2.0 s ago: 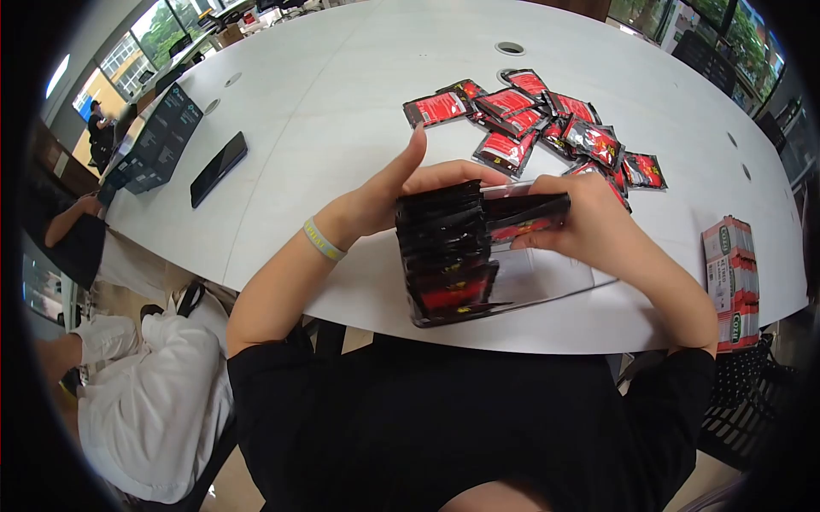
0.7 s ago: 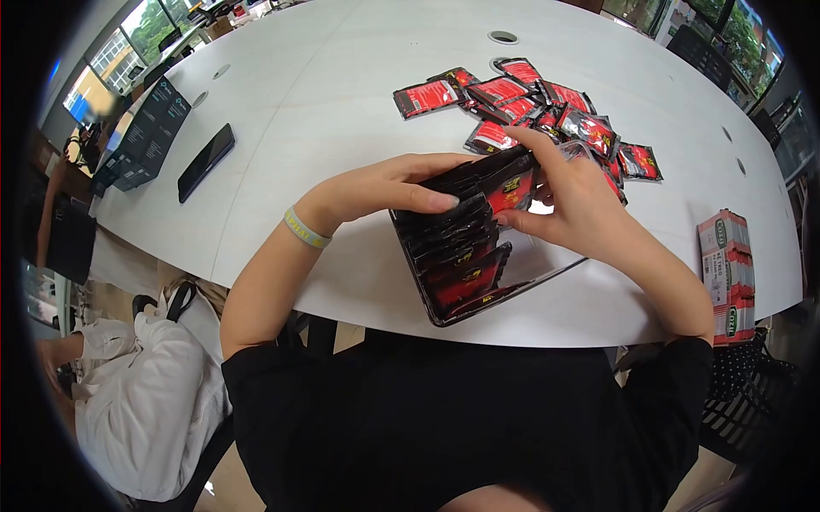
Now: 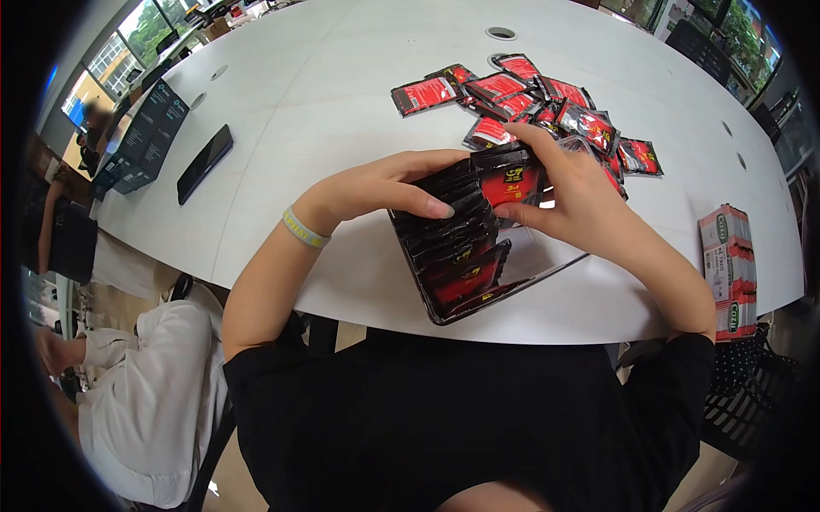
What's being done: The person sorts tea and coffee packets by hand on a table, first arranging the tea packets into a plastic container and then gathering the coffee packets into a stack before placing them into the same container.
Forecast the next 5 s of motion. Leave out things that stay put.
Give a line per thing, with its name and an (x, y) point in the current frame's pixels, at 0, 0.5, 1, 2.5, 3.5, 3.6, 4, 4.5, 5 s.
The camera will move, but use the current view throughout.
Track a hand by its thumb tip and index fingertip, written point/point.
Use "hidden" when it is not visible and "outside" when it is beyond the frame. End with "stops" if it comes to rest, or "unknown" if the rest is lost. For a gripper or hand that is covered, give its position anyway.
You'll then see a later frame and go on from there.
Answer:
thick stack of red-black coffee packets: (424, 95) (424, 95) (426, 97) (410, 91) (413, 97) (422, 105) (399, 93) (437, 101) (405, 86)
red-black coffee packet: hidden hidden hidden (488, 107) (481, 83) (478, 84) (488, 63) (457, 104) hidden
left hand: (447, 213)/(476, 168) (431, 118)/(452, 124) (420, 120)/(408, 96) (419, 112)/(421, 100) (416, 111)/(421, 105) (426, 113)/(428, 107) (409, 107)/(408, 97) (448, 123)/(450, 104) (421, 90)/(425, 91)
right hand: (509, 211)/(515, 132) (530, 220)/(523, 102) (544, 161)/(539, 90) (478, 123)/(494, 93) (506, 80)/(509, 58) (501, 89)/(501, 60) (504, 77)/(511, 67) (473, 114)/(469, 86) (478, 99)/(470, 74)

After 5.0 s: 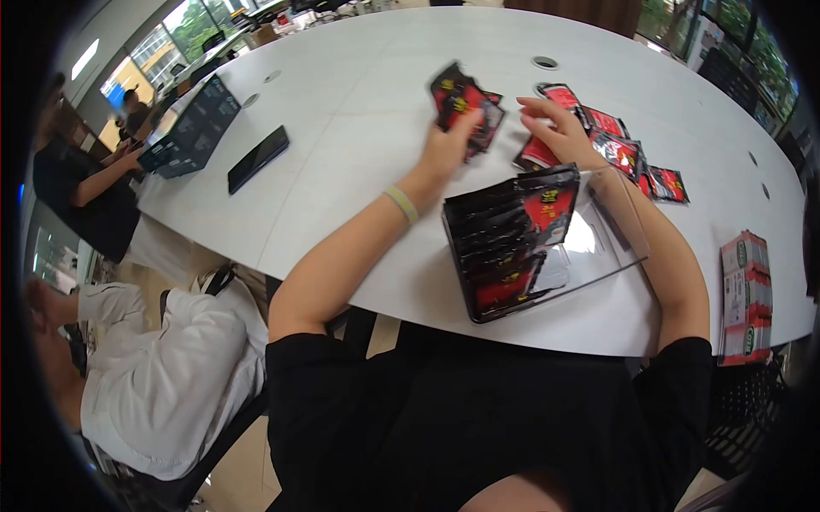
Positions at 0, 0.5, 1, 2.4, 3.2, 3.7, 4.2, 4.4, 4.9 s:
thick stack of red-black coffee packets: (464, 108) (448, 116) (478, 129) (500, 101) (514, 104) (512, 110) (614, 80) (650, 183) (568, 228)
red-black coffee packet: (537, 154) (549, 139) (498, 105) hidden hidden hidden hidden hidden hidden
left hand: (477, 112)/(479, 113) (455, 113)/(459, 111) (466, 106)/(494, 114) (502, 108)/(459, 78) (522, 124)/(481, 94) (520, 131)/(486, 95) (519, 126)/(488, 103) (519, 133)/(490, 105) (521, 141)/(498, 109)
right hand: (525, 125)/(519, 101) (543, 150)/(553, 105) (524, 122)/(527, 115) (498, 123)/(489, 106) (513, 146)/(498, 108) (506, 141)/(499, 114) (601, 116)/(599, 88) (640, 219)/(630, 164) (568, 259)/(573, 201)

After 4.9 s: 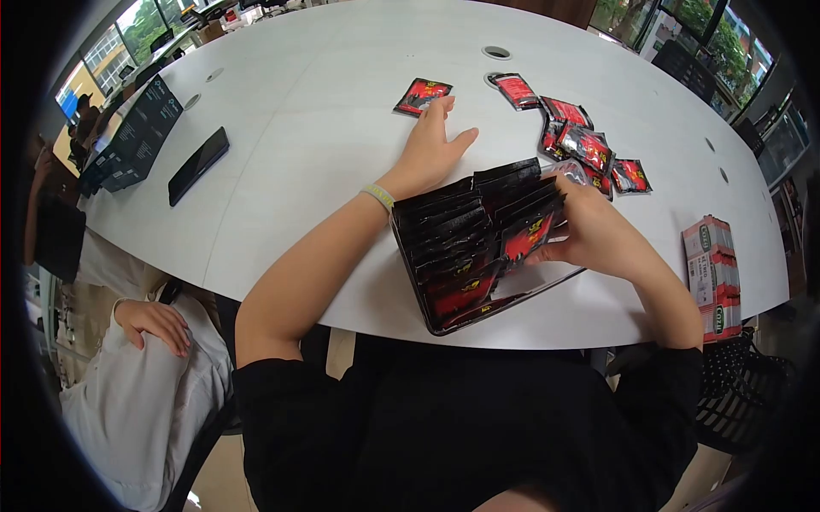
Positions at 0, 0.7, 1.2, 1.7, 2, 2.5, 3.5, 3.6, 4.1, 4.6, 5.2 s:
thick stack of red-black coffee packets: (528, 223) (515, 233) (519, 231) (519, 238) stops
thin bunch of red-black coffee packets: (422, 97) (422, 97) (422, 97) (434, 105) (443, 117) (408, 93) (445, 111) (439, 107) (434, 106) (447, 112) (445, 95)
red-black coffee packet: (515, 90) (515, 90) (515, 90) (515, 90) (509, 86) (477, 71) (442, 94) hidden hidden hidden hidden
red-black coffee packet: (565, 113) (565, 113) (565, 113) (565, 113) (565, 113) (565, 113) (565, 113) (565, 113) (551, 132) (454, 83) hidden
left hand: (474, 134)/(449, 101) (486, 162)/(473, 123) (475, 145)/(464, 118) (438, 107)/(409, 101) (439, 122)/(418, 108) (421, 93)/(403, 89) (457, 96)/(465, 101) (448, 94)/(454, 100) (452, 98)/(450, 100) (460, 99)/(429, 88) (452, 99)/(412, 77)
right hand: (531, 256)/(534, 195) (526, 268)/(528, 209) (526, 273)/(520, 221) (538, 90)/(559, 62) (510, 103)/(521, 99) (506, 81)/(502, 62) (476, 99)/(481, 88) (493, 90)/(508, 81) (552, 98)/(549, 84) (493, 84)/(479, 67) (476, 109)/(464, 100)

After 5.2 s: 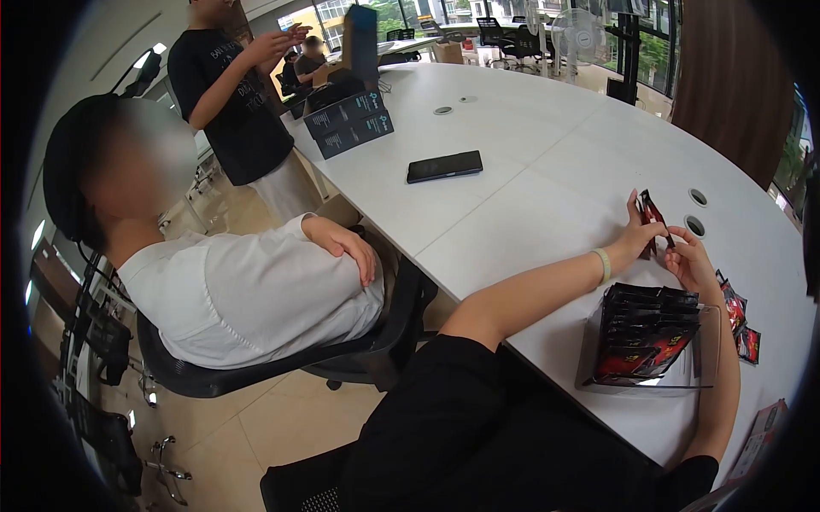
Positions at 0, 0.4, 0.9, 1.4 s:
thin bunch of red-black coffee packets: (653, 220) (648, 226) (657, 234) (677, 242)
left hand: (662, 227)/(639, 196) (661, 213)/(635, 191) (672, 229)/(663, 199) (677, 253)/(678, 201)
right hand: (673, 242)/(668, 232) (667, 246)/(661, 233) (659, 251)/(655, 244) (661, 263)/(659, 245)

